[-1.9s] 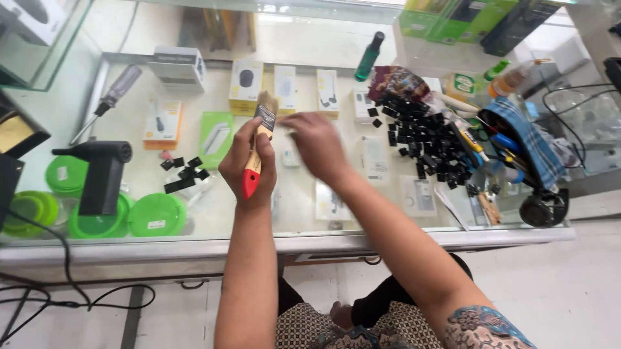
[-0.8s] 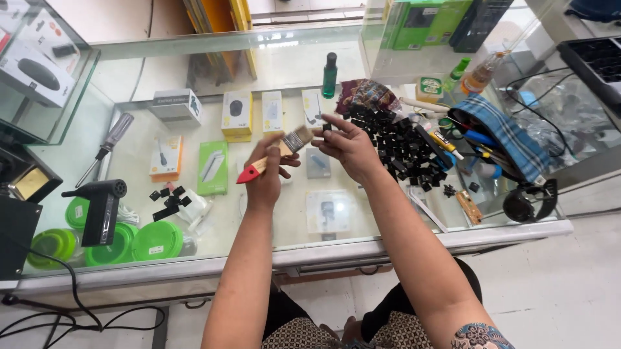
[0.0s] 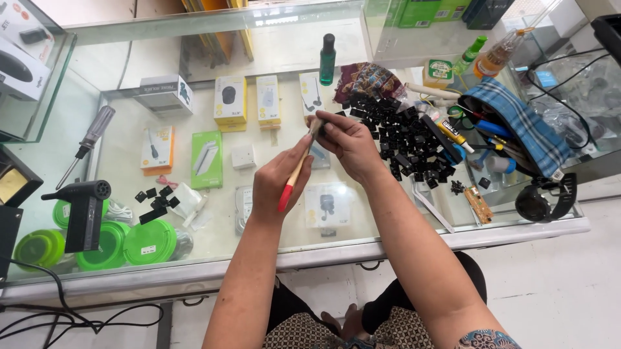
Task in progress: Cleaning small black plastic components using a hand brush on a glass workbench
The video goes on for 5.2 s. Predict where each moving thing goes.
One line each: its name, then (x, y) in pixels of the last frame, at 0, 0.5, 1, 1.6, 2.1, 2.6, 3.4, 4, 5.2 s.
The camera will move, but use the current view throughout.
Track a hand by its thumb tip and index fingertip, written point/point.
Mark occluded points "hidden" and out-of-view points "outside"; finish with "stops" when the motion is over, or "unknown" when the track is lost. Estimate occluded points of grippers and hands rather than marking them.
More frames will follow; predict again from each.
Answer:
wooden paintbrush with red tip: (300, 165) (299, 168) (289, 167) (286, 175) (284, 174) (280, 174) (281, 170) (281, 172) (262, 168)
rectangular black keycap: (321, 126) (318, 136) (319, 128) (316, 133) (317, 139) (316, 139) (317, 141) (316, 140) (312, 147)
left hand: (311, 158)/(312, 139) (308, 159)/(311, 145) (301, 163)/(304, 147) (296, 164)/(303, 155) (290, 163)/(299, 154) (286, 159)/(294, 154) (288, 158)/(295, 150) (290, 158)/(299, 152) (269, 152)/(280, 142)
right hand: (325, 126)/(318, 112) (320, 134)/(313, 120) (323, 133)/(322, 118) (321, 135)/(321, 121) (319, 140)/(316, 129) (319, 139)/(314, 127) (320, 138)/(314, 129) (318, 136)/(311, 126) (314, 146)/(306, 136)

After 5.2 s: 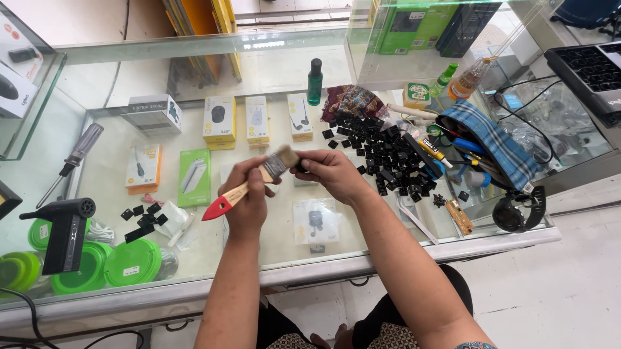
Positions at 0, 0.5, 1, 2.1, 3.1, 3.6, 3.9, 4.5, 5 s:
wooden paintbrush with red tip: (251, 184) (251, 179) (254, 181) (284, 185) (282, 185) (287, 184) (287, 188) (279, 190) (282, 191)
rectangular black keycap: (300, 165) (299, 167) (301, 159) (306, 159) (305, 161) (305, 156) (306, 152) (309, 154) (304, 161)
left hand: (259, 169)/(269, 159) (256, 165)/(265, 158) (258, 166)/(267, 158) (293, 176)/(295, 167) (290, 174)/(295, 168) (295, 175)/(297, 167) (298, 177)/(301, 170) (289, 176)/(291, 167) (290, 179)/(296, 171)
right hand: (302, 163)/(294, 154) (301, 164)/(293, 158) (306, 157)/(297, 146) (311, 152)/(297, 145) (309, 152)/(292, 149) (330, 142)/(291, 145) (338, 141)/(296, 138) (331, 139)/(295, 138) (328, 140)/(291, 145)

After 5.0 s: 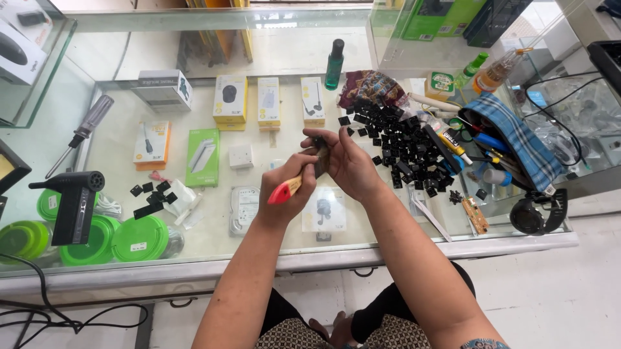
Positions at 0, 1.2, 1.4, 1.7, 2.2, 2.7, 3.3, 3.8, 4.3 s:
wooden paintbrush with red tip: (298, 177) (297, 170) (292, 167) (291, 166) (289, 164) (292, 170) (298, 178) (294, 175) (291, 174)
rectangular black keycap: (321, 147) hidden hidden (184, 196) stops
rectangular black keycap: hidden hidden hidden hidden (397, 149) (317, 140) stops
left hand: (307, 165)/(313, 158) (301, 153)/(300, 143) (301, 152)/(300, 140) (300, 149)/(299, 141) (300, 151)/(296, 142) (299, 154)/(302, 145) (306, 165)/(310, 159) (300, 165)/(306, 158) (294, 163)/(302, 157)
right hand: (348, 127)/(308, 130) (189, 199)/(179, 189) (179, 208)/(167, 199) (386, 161)/(389, 148) (392, 153)/(396, 141) (318, 138)/(311, 129) (319, 141)/(311, 129) (318, 142)/(309, 131) (320, 142)/(315, 130)

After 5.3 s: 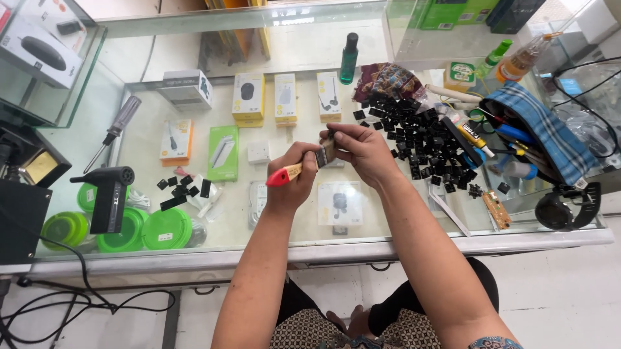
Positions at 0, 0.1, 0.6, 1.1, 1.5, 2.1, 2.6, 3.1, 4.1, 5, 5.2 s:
wooden paintbrush with red tip: (302, 165) (297, 166) (296, 164) (305, 169) (306, 166) (305, 167) (305, 168) (299, 165) (298, 156) (282, 154) (304, 160)
rectangular black keycap: (331, 134) (332, 137) (333, 136) (334, 140) (331, 134) (336, 137) (335, 135) (333, 137) (332, 140) (322, 143) (336, 139)
left hand: (307, 153)/(317, 148) (303, 150)/(311, 143) (303, 151)/(313, 144) (313, 155)/(320, 149) (313, 155)/(319, 153) (313, 154)/(320, 150) (310, 150)/(315, 144) (307, 149)/(312, 144) (301, 144)/(306, 137) (291, 142)/(298, 136) (308, 148)/(316, 144)
right hand: (335, 135)/(330, 124) (335, 134)/(330, 124) (336, 134)/(328, 124) (335, 137)/(326, 126) (333, 136)/(327, 124) (337, 133)/(336, 127) (336, 130)/(329, 127) (337, 130)/(329, 127) (330, 146)/(333, 111) (328, 148)/(321, 136) (336, 137)/(329, 132)

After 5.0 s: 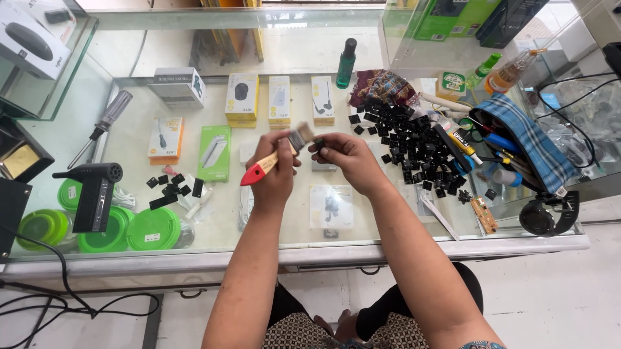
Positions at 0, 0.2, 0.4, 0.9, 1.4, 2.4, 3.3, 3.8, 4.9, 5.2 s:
wooden paintbrush with red tip: (278, 155) (299, 162) (298, 163) (291, 158) (294, 153) (292, 156) (301, 169) (292, 169) (293, 169) (286, 165)
rectangular black keycap: (316, 146) (330, 142) (328, 138) (326, 140) (201, 197) (207, 194) stops
small black keycap: hidden hidden hidden hidden hidden (394, 158) (336, 147) (327, 151) stops
left hand: (287, 143)/(294, 138) (304, 150)/(311, 147) (303, 153)/(310, 149) (298, 142)/(299, 131) (304, 148)/(299, 135) (302, 144)/(298, 132) (310, 156)/(317, 146) (299, 152)/(306, 145) (299, 156)/(308, 148) (293, 151)/(300, 144)
right hand: (322, 151)/(316, 139) (331, 141)/(324, 135) (331, 139)/(327, 135) (333, 139)/(329, 132) (211, 194)/(206, 197) (399, 166)/(394, 152) (332, 148)/(323, 133) (333, 153)/(324, 138) stops

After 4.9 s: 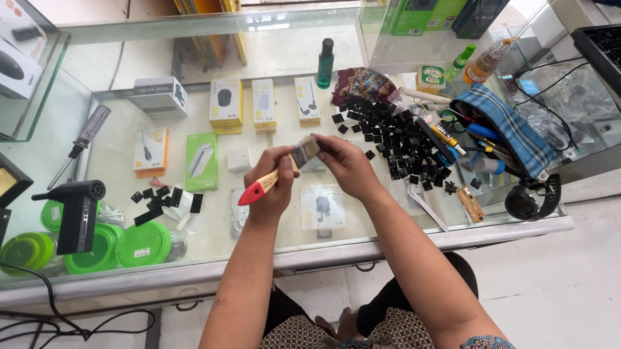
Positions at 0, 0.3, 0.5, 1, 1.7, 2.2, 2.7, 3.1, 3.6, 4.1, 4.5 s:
wooden paintbrush with red tip: (279, 172) (272, 168) (272, 162) (252, 158) (265, 160) (287, 165) (290, 170) (289, 170) (287, 170) (278, 169) (276, 174)
small black keycap: (317, 145) (316, 148) (313, 148) (338, 130) (324, 133) (315, 135) (310, 135) (311, 137) (311, 138) (309, 143) (314, 142)
left hand: (285, 158)/(293, 150) (278, 153)/(286, 146) (279, 148)/(285, 142) (252, 143)/(261, 140) (266, 144)/(269, 139) (294, 153)/(298, 146) (296, 157)/(301, 152) (296, 157)/(300, 150) (291, 156)/(296, 149) (279, 156)/(288, 151) (282, 158)/(292, 151)
right hand: (320, 155)/(312, 138) (320, 155)/(311, 139) (321, 152)/(313, 141) (336, 131)/(333, 122) (303, 107)/(294, 99) (316, 137)/(314, 126) (313, 137)/(312, 126) (312, 138)/(313, 126) (311, 143)/(310, 128) (309, 149)/(313, 138) (315, 139)/(317, 135)

